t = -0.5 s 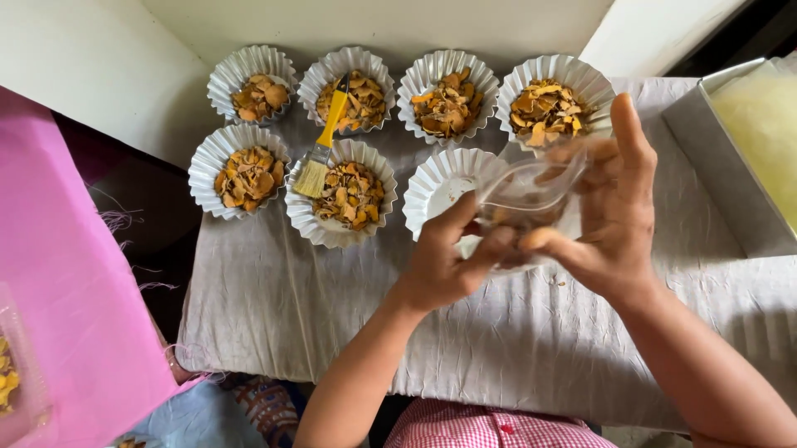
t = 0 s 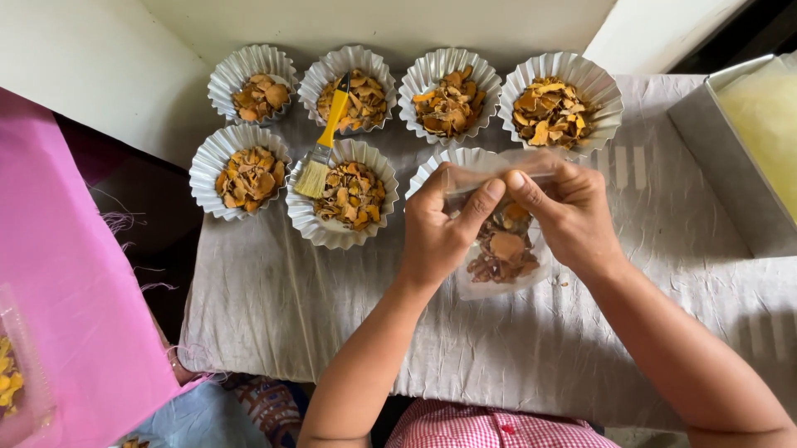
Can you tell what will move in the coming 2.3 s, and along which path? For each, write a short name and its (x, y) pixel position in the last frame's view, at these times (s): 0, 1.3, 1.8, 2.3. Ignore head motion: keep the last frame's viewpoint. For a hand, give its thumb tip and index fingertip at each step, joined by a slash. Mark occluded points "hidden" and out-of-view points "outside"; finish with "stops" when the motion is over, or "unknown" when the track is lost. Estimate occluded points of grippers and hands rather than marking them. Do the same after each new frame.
nearly empty fluted metal tin: (456, 197) (456, 197) (471, 204) (511, 244)
left hand: (509, 183)/(502, 182) (468, 244)/(468, 217) (443, 259)/(452, 247) (481, 303)/(488, 289)
right hand: (496, 182)/(492, 181) (772, 279)/(743, 299) unknown

